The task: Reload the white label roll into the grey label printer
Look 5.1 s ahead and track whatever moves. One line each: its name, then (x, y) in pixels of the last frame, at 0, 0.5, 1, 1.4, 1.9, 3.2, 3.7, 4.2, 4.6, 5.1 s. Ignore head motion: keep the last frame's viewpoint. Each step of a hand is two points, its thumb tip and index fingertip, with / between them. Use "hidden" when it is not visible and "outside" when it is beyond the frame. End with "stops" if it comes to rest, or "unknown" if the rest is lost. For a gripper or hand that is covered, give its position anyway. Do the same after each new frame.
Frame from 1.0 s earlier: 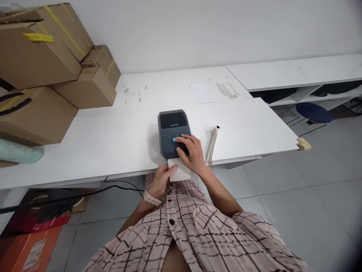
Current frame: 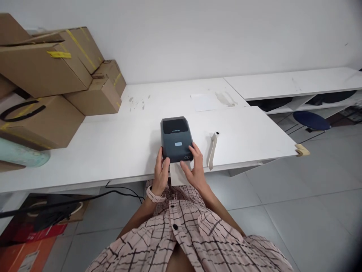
grey label printer: (176, 139) (177, 139) (178, 136) (174, 126) (175, 122) stops
large white label roll: (178, 174) (178, 174) (178, 174) (178, 174) (173, 138) (198, 127) stops
small white label roll: (215, 136) (215, 136) (215, 136) (215, 136) (215, 136) (213, 136) (206, 138) (205, 150) (230, 155) (186, 136)
left hand: (167, 156)/(161, 145) (163, 155)/(160, 145) (155, 147)/(156, 135) (165, 140)/(161, 131) (164, 141)/(164, 136) stops
right hand: (182, 160)/(188, 144) (194, 157)/(195, 144) (195, 146)/(195, 128) (173, 83)/(177, 67) (174, 142)/(164, 125) (215, 139)/(214, 138) (203, 133)/(202, 128) (201, 156)/(207, 143) (212, 158)/(213, 143) (194, 138)/(177, 135)

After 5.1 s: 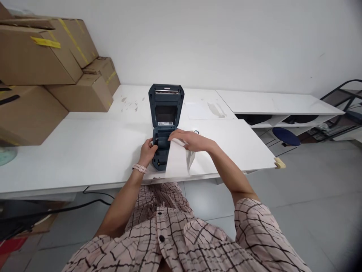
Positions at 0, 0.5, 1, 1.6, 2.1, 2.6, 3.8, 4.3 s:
grey label printer: (166, 129) (167, 128) (168, 128) (168, 129) (167, 130) (168, 139) (169, 145) (169, 145)
small white label roll: (178, 144) (166, 146) (166, 145) (167, 147) (167, 146) (167, 146) (173, 174) (171, 174)
left hand: (157, 146)/(155, 139) (158, 147)/(156, 139) (159, 145)/(155, 139) (161, 144)/(155, 139) (165, 161)/(155, 149) (149, 160)/(154, 154) (172, 171)/(168, 180) (173, 171)/(166, 181)
right hand: (186, 147)/(170, 142) (178, 151)/(161, 152) (177, 177)/(165, 160) (174, 168)/(164, 166) (191, 124)/(188, 107) (187, 119)/(180, 110) (179, 152)/(184, 143) (172, 149)/(183, 132)

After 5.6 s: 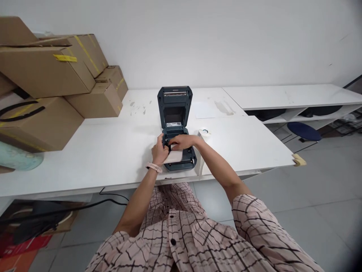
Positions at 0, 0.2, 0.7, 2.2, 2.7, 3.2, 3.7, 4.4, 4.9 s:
grey label printer: (176, 129) (176, 131) (175, 131) (175, 128) (175, 128) (178, 130) (179, 144) stops
large white label roll: (204, 134) (204, 134) (204, 134) (175, 139) (177, 140) (183, 178) stops
small white label roll: (176, 149) (204, 142) (214, 143) stops
left hand: (164, 147)/(163, 134) (164, 147)/(163, 135) (165, 146)/(163, 136) (165, 146)/(163, 135) (174, 154)/(162, 144) (176, 163)/(162, 149) unknown
right hand: (174, 149)/(169, 147) (206, 147)/(196, 135) (212, 147)/(210, 138) (175, 151)/(170, 142) (179, 168)/(174, 158) (194, 84)/(183, 85) (190, 149)/(193, 141) (190, 152)/(192, 144) (188, 151)/(194, 140)

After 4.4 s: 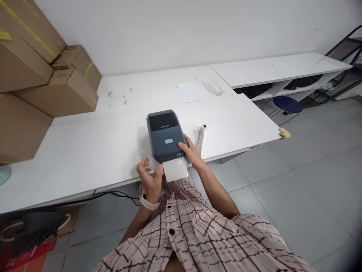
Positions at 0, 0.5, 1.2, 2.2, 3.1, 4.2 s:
grey label printer: (166, 136) (166, 137) (166, 136) (163, 124) (163, 118) (164, 120)
large white label roll: (175, 169) (175, 171) (175, 172) (175, 172) (170, 124) (186, 118)
left hand: (160, 161)/(150, 155) (173, 166)/(173, 171) (158, 166)/(160, 174) (147, 130)/(141, 122) (154, 139)/(151, 130) (154, 139)/(150, 130)
right hand: (178, 141)/(180, 132) (177, 140)/(182, 127) (177, 142)/(183, 127) (165, 103)/(186, 79) (173, 134)/(156, 108) (202, 126)/(196, 122)

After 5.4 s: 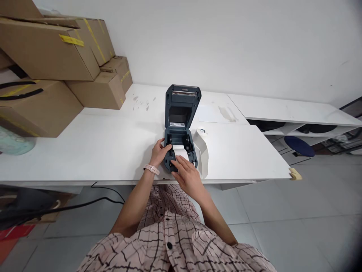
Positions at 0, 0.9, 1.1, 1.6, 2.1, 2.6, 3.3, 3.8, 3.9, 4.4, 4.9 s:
grey label printer: (180, 130) (180, 130) (180, 131) (181, 147) (181, 146) (181, 147) (181, 146) (181, 132) (180, 129) stops
small white label roll: (179, 149) (179, 149) (179, 149) (179, 149) (179, 149) (184, 177) (179, 148) (179, 148) (179, 148) (186, 155) (215, 146)
left hand: (170, 145)/(166, 139) (163, 170)/(164, 163) (165, 171)/(164, 164) (165, 156)/(156, 146) (175, 155)/(170, 145) (184, 174)/(176, 182) (163, 161)/(162, 149) (172, 145)/(166, 135) (172, 146)/(166, 136) (167, 146)/(165, 134) (166, 145)/(164, 135)
right hand: (173, 172)/(169, 161) (208, 158)/(199, 134) (206, 83)/(198, 75) (194, 152)/(197, 141) (193, 156)/(196, 145) (192, 156)/(195, 144) (193, 153)/(198, 140) (197, 121)/(202, 108) (184, 125)/(185, 114) (188, 157)/(180, 151) (214, 150)/(213, 143)

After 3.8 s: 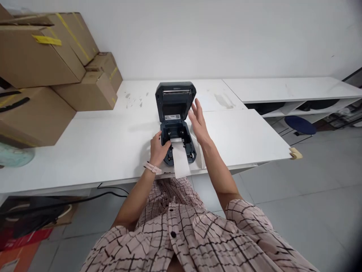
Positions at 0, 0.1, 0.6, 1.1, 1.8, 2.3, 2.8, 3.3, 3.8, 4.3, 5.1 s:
grey label printer: (176, 125) (175, 123) (174, 122) (174, 125) (175, 125) (176, 121) (175, 121) (174, 121) (175, 122) (178, 136) (178, 139)
large white label roll: (198, 126) (198, 126) (198, 126) (198, 126) (200, 121) (174, 131) (175, 134) (175, 134) (184, 169) stops
small white label roll: (176, 141) (176, 141) (183, 147) (213, 136) stops
left hand: (169, 139)/(162, 130) (170, 140)/(162, 131) (165, 141)/(161, 129) (164, 140)/(161, 131) (163, 140)/(160, 130) (163, 141)/(161, 129) (164, 139)/(162, 130) (164, 138)/(162, 129) (175, 160)/(163, 147) (162, 153)/(156, 143) (169, 153)/(163, 143)
right hand: (190, 111)/(195, 97) (177, 117)/(178, 107) (185, 149)/(176, 144) (212, 140)/(210, 132) (198, 123)/(196, 115) (171, 141)/(167, 128) (174, 167)/(170, 154) (174, 164)/(172, 155) (192, 89)/(190, 79) (194, 133)/(192, 123) (191, 149)/(193, 139)

